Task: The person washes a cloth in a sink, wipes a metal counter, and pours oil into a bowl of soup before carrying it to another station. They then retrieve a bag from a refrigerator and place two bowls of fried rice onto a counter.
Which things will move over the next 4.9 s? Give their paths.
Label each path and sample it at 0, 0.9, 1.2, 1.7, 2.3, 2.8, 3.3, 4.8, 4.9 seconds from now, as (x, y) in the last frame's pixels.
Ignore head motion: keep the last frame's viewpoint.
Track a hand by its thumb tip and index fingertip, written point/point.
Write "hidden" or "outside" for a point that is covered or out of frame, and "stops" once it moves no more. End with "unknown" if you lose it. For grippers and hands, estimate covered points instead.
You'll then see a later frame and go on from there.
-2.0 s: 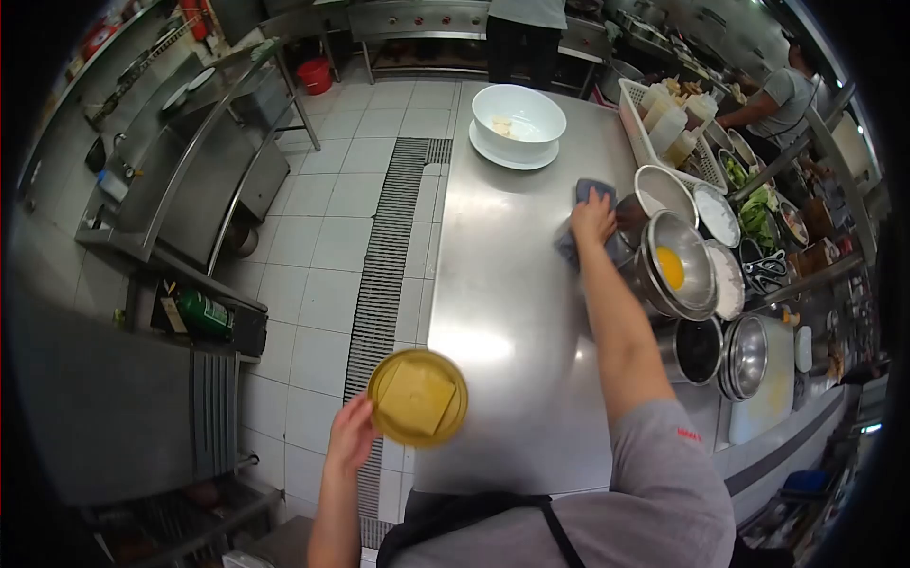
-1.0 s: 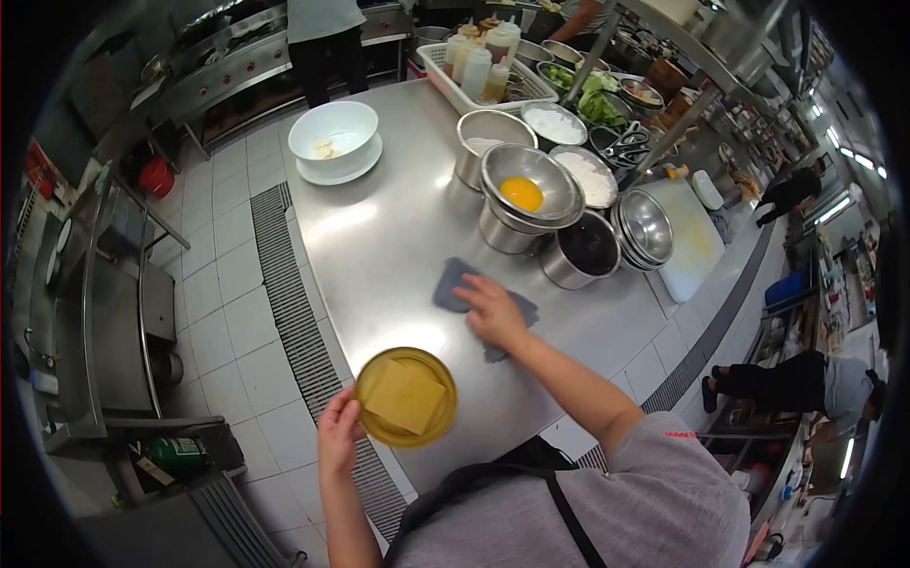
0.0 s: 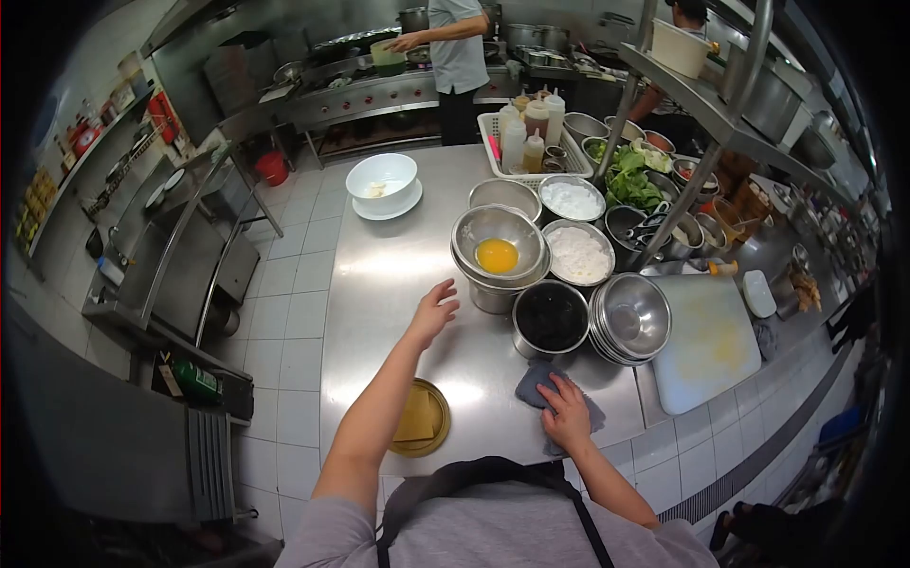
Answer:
yellow plastic lid: (418, 417) (287, 336) (256, 288) (388, 222) (397, 229) (396, 315) (321, 437) (266, 443) (271, 433)
gray-blue cloth: (555, 400) (552, 397) (552, 399) (554, 401) (554, 399) (516, 395) stops
translucent container of green sauce: (387, 53) (387, 53) (387, 53) (387, 53) (403, 258) (395, 349) (337, 477) (195, 383) (204, 371)
left hand: (455, 305)/(452, 285) (268, 360)/(273, 351) (256, 306)/(254, 295) (396, 257)/(395, 235) (414, 216)/(395, 193) (409, 315)/(406, 273) (300, 418)/(314, 406) (238, 435)/(235, 430) (242, 418)/(240, 414)
right hand: (549, 410)/(541, 388) (547, 410)/(539, 388) (547, 410)/(539, 389) (548, 410)/(540, 388) (547, 407)/(541, 385) (403, 396)/(444, 375) (333, 473)/(370, 471) (261, 436)/(266, 430) (266, 428)/(271, 421)

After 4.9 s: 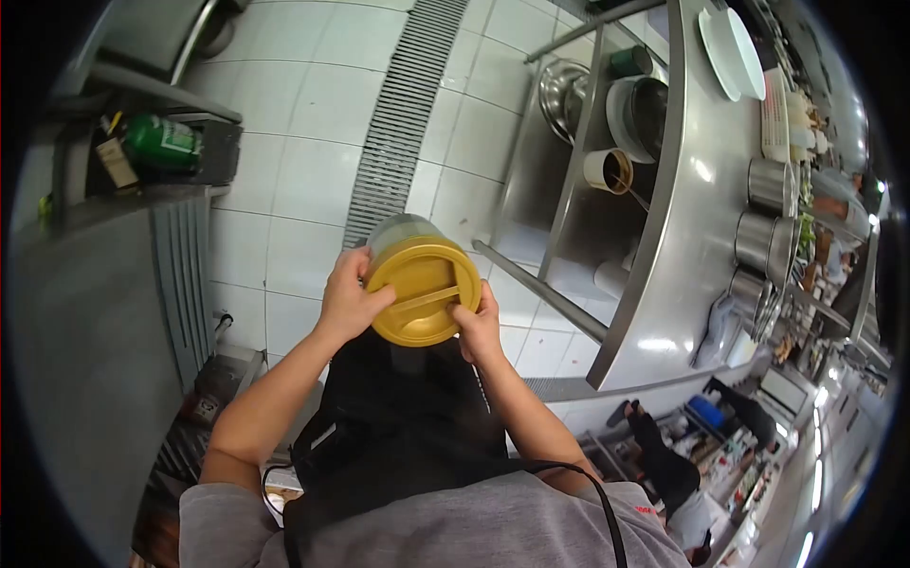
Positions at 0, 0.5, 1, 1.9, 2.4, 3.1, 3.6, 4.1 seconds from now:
yellow plastic lid: (422, 293) (590, 258) (632, 238) hidden hidden hidden hidden hidden
gray-blue cloth: (721, 332) (721, 332) (721, 332) (720, 321) (661, 323) (713, 299) (720, 274) (645, 377)
translucent container of green sauce: (405, 239) (564, 236) (615, 232) hidden hidden hidden hidden hidden
steel pot of dark seaweed: (751, 291) (751, 291) (751, 291) (751, 291) (751, 291) (732, 343) (730, 358) (747, 323)
left hand: (393, 288)/(372, 269) (519, 258)/(513, 238) (390, 250)/(385, 245) (544, 293)/(539, 283) (759, 334)/(751, 324) (733, 361)/(735, 346) (725, 382)/(729, 363) (748, 332)/(747, 328)
right hand: (456, 307)/(464, 290) (578, 274)/(578, 264) (628, 255)/(620, 252) (739, 362)/(744, 357) (678, 361)/(682, 349) (738, 311)/(746, 306) (737, 302)/(742, 290) (661, 411)/(670, 401)

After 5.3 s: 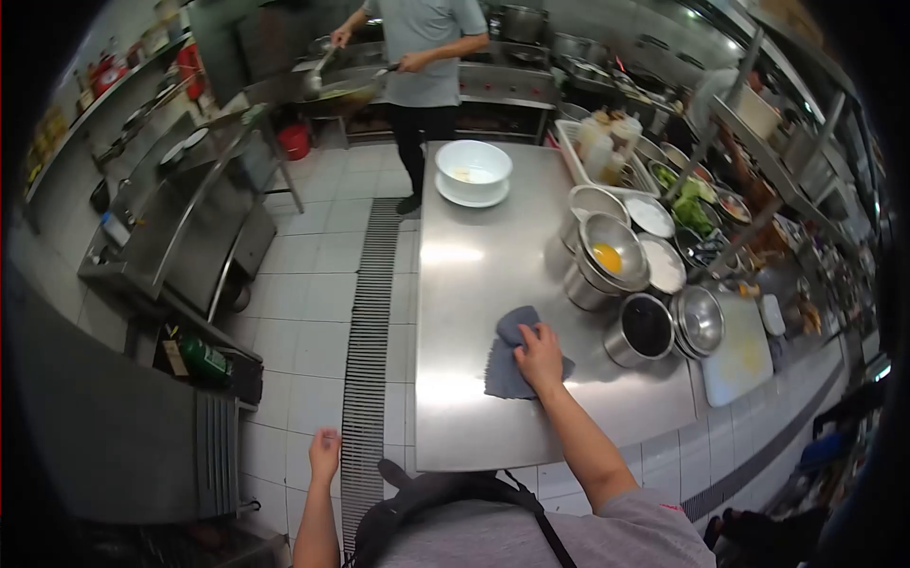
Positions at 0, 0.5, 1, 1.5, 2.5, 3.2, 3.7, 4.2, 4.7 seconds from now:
gray-blue cloth: (518, 355) (514, 389) (597, 394) stops
left hand: (337, 444)/(334, 443) (299, 465)/(300, 465) (406, 356)/(401, 363) (412, 361)/(411, 373) (408, 363)/(408, 373) (409, 363)/(408, 373) (410, 361)/(412, 370) (286, 418)/(285, 419) (277, 358)/(279, 359)
right hand: (522, 348)/(522, 328) (520, 388)/(516, 367) (658, 395)/(654, 408) (644, 395)/(643, 408) (649, 395)/(643, 408) (657, 393)/(653, 399) (642, 383)/(637, 388) (448, 314)/(455, 308) (529, 162)/(554, 162)

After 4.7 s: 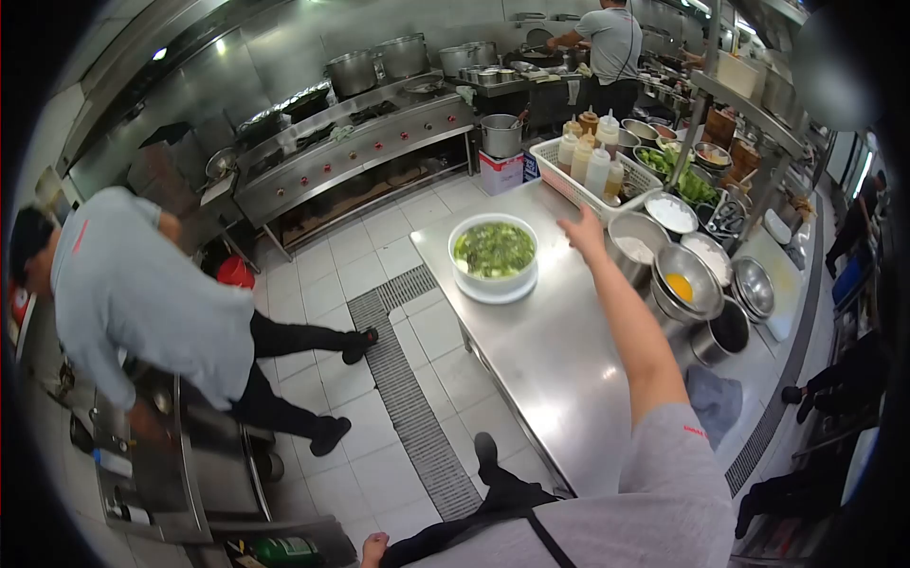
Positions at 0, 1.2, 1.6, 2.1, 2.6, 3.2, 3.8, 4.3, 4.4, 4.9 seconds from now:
gray-blue cloth: (715, 400) (715, 400) (715, 400) (715, 400) (715, 400) (715, 400) (715, 400) (710, 393) (710, 396) (609, 378)
squeeze bottle of brown oil: (582, 159) (585, 81) (543, 252) (559, 231) (539, 230) (574, 164) (582, 153) stops
left hand: (383, 537)/(383, 535) (359, 440)/(359, 438) (366, 412)/(364, 413) (365, 430)/(365, 432) (365, 426)/(365, 430) (366, 422)/(364, 423) (368, 389)/(367, 391) (435, 263)/(436, 262) (440, 263)/(442, 262) (454, 271)/(458, 269)
right hand: (560, 223)/(580, 208) (574, 59)/(592, 59) (539, 256)/(533, 226) (549, 235)/(543, 219) (532, 229)/(527, 215) (556, 155)/(571, 144) (562, 175)/(570, 167) (735, 380)/(743, 389) (717, 385)/(728, 392) (590, 372)/(608, 352)

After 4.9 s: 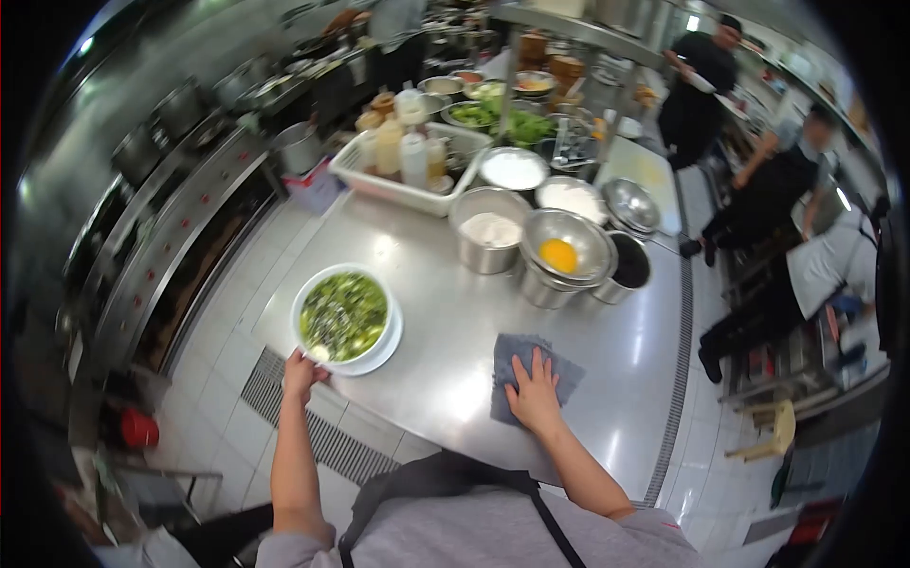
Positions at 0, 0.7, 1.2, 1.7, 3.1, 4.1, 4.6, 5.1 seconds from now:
gray-blue cloth: (530, 378) (382, 247) (548, 342) (651, 363) stops
large white bowl: (343, 315) (344, 316) (342, 315) (344, 315) (444, 416) (699, 546) (760, 507) (794, 428)
white plate: (373, 355) (379, 371) (373, 350) (373, 356) (443, 455) (624, 563) (696, 533) (740, 469)
left hand: (314, 353)/(317, 347) (312, 354)/(316, 347) (314, 354)/(315, 346) (318, 355)/(318, 345) (380, 408)/(405, 406) (700, 531)/(693, 526) (763, 485)/(754, 490) (792, 404)/(787, 409)
right hand: (510, 387)/(517, 358) (386, 249)/(371, 249) (555, 346)/(545, 333) (570, 332)/(570, 317) (503, 387)/(489, 390) (733, 545)/(717, 538) (780, 509)/(768, 505) (808, 434)/(797, 431)

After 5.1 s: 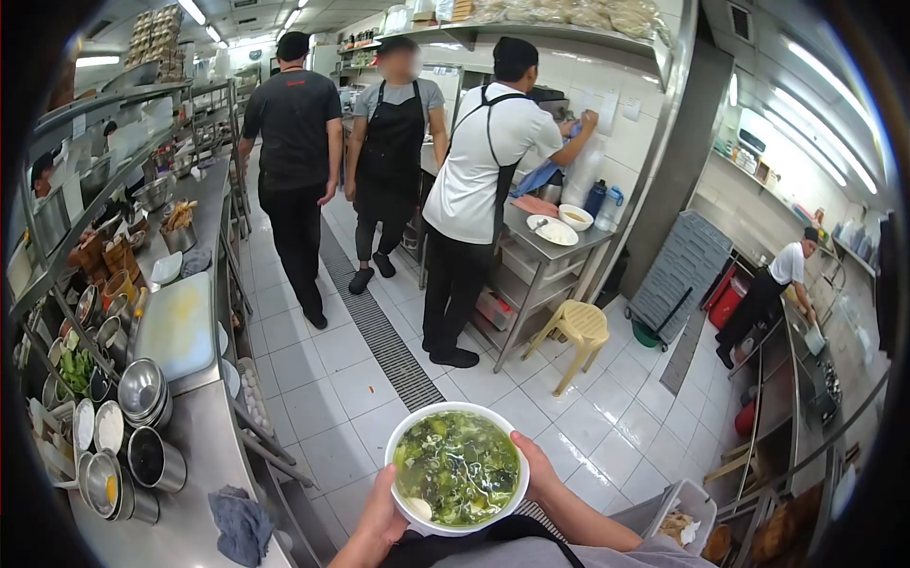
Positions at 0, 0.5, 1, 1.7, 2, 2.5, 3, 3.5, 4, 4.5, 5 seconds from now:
large white bowl: (456, 467) (403, 327) (357, 227) (367, 168) (379, 155) (411, 145) (434, 147) (437, 153) (422, 128) stops
white plate: (452, 532) (381, 346) (356, 247) (362, 176) (372, 161) (403, 149) (428, 150) (434, 157) (415, 125) hidden hidden
left hand: (393, 467)/(413, 460) (355, 330)/(374, 333) (324, 224)/(337, 233) (346, 162)/(357, 170) (363, 148)/(373, 157) (397, 142)/(405, 148) (421, 144)/(424, 152) (422, 149)/(422, 159) (388, 166)/(390, 166) (303, 199)/(300, 202) (320, 297)/(321, 301)
right hand: (515, 433)/(493, 442) (448, 308)/(432, 320) (390, 216)/(379, 225) (390, 165)/(385, 170) (399, 151)/(396, 157) (428, 145)/(424, 148) (449, 148)/(446, 151) (451, 151)/(450, 157) (437, 119)/(434, 122) (347, 119)/(349, 114) (328, 161)/(326, 161)

